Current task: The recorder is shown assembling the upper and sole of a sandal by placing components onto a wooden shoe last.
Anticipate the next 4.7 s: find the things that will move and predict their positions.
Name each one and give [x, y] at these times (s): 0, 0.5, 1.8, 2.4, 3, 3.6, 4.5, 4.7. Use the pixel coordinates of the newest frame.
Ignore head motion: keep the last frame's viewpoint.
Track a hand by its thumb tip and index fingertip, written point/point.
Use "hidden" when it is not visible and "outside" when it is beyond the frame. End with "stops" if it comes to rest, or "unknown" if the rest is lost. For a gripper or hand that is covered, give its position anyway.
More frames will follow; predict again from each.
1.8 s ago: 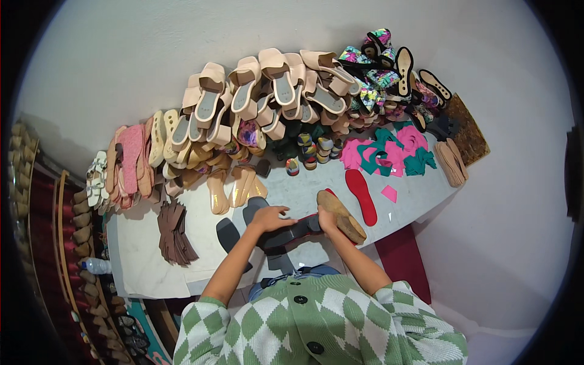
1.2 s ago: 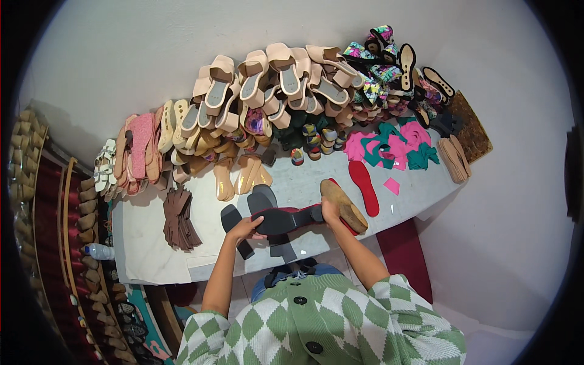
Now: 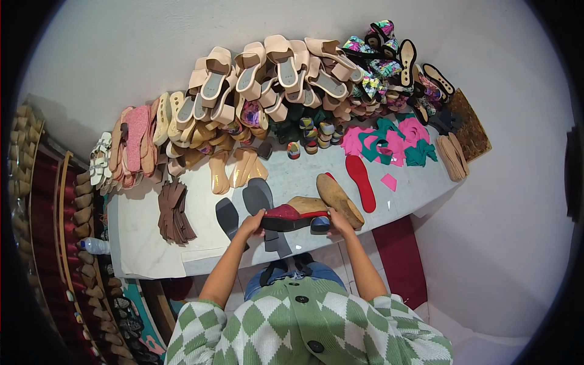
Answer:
red heeled sandal with black sole: [292, 220] [293, 220] [277, 207] [282, 212] [280, 212] [275, 206] stops
wooden shoe last: [305, 205] [303, 206] [299, 206] stops
left hand: [263, 209]/[263, 220] [266, 212]/[268, 217] [262, 210]/[259, 197] [283, 222]/[287, 193] [283, 221]/[285, 194] [265, 220]/[263, 196] [263, 212]/[262, 199] [262, 213]/[262, 199]
right hand: [328, 209]/[325, 217] [321, 205]/[322, 211] [317, 217]/[324, 197] [305, 218]/[299, 197] stops

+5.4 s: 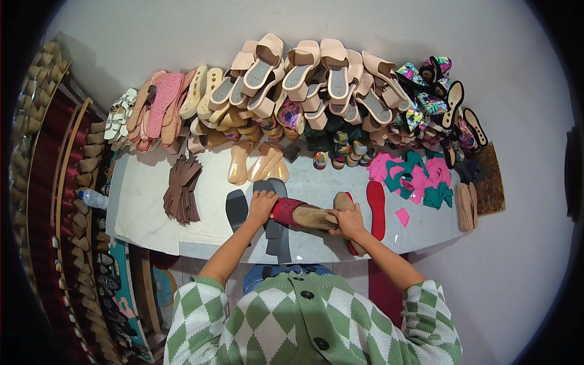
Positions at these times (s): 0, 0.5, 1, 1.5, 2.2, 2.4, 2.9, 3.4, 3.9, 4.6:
red heeled sandal with black sole: [287, 213] [303, 215] stops
wooden shoe last: [314, 217] [363, 204] [370, 201] [369, 207] stops
left hand: [272, 212]/[276, 201] [271, 213]/[276, 200] [272, 214]/[275, 201] [271, 216]/[275, 198] [270, 209]/[271, 201] [271, 208]/[272, 199] [272, 212]/[262, 208] [272, 213]/[263, 209] [272, 212]/[273, 201] [273, 214]/[278, 205]
right hand: [333, 234]/[329, 212] [363, 227]/[374, 212] [368, 221]/[381, 207] [340, 219]/[343, 210] [325, 230]/[334, 226] [325, 232]/[333, 228] [323, 227]/[327, 231] [325, 228]/[329, 229] [324, 229]/[325, 215] [327, 231]/[322, 223]

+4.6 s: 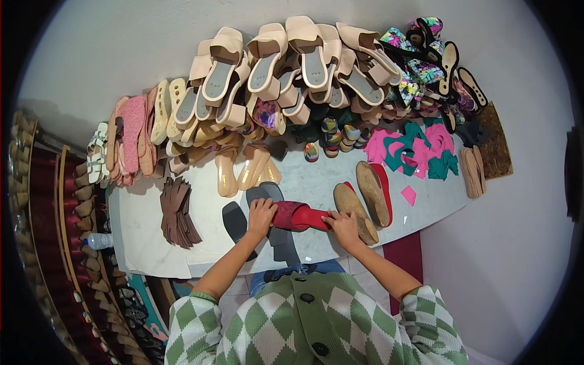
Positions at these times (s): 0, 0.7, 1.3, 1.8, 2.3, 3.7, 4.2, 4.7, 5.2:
red heeled sandal with black sole: [301, 217] [299, 214] [301, 226] [307, 231] [308, 232] [311, 233] [311, 232] [313, 241] [328, 241]
left hand: [273, 219]/[276, 209] [268, 228]/[265, 219] [275, 238]/[271, 231] [294, 234]/[288, 227] [310, 233]/[307, 232] [302, 236]/[287, 214] [299, 231]/[286, 219] [279, 222]/[276, 215] [290, 237]/[291, 232]
right hand: [332, 226]/[325, 218] [327, 229]/[327, 208] [313, 255]/[327, 240] [324, 259]/[334, 242] [331, 249]/[328, 249] [327, 251]/[341, 248] [327, 250]/[347, 246] [339, 260]/[343, 250] [359, 257]/[359, 249]

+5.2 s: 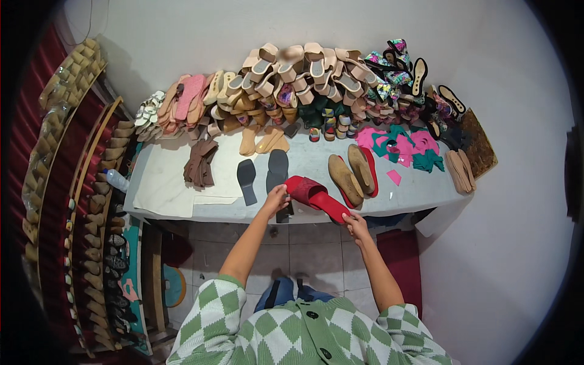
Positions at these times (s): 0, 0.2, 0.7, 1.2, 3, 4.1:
red heeled sandal with black sole: [317, 198] [312, 200] [298, 200] [289, 193] [116, 221] [89, 185]
left hand: [285, 188]/[287, 190] [281, 191]/[282, 191] [277, 192]/[280, 197] [281, 193]/[281, 194] [118, 227]/[122, 228] [92, 189]/[94, 190]
right hand: [344, 215]/[345, 213] [342, 215]/[341, 216] [328, 214]/[331, 214] [308, 215]/[313, 214] [134, 230]/[142, 222] [102, 191]/[107, 186]

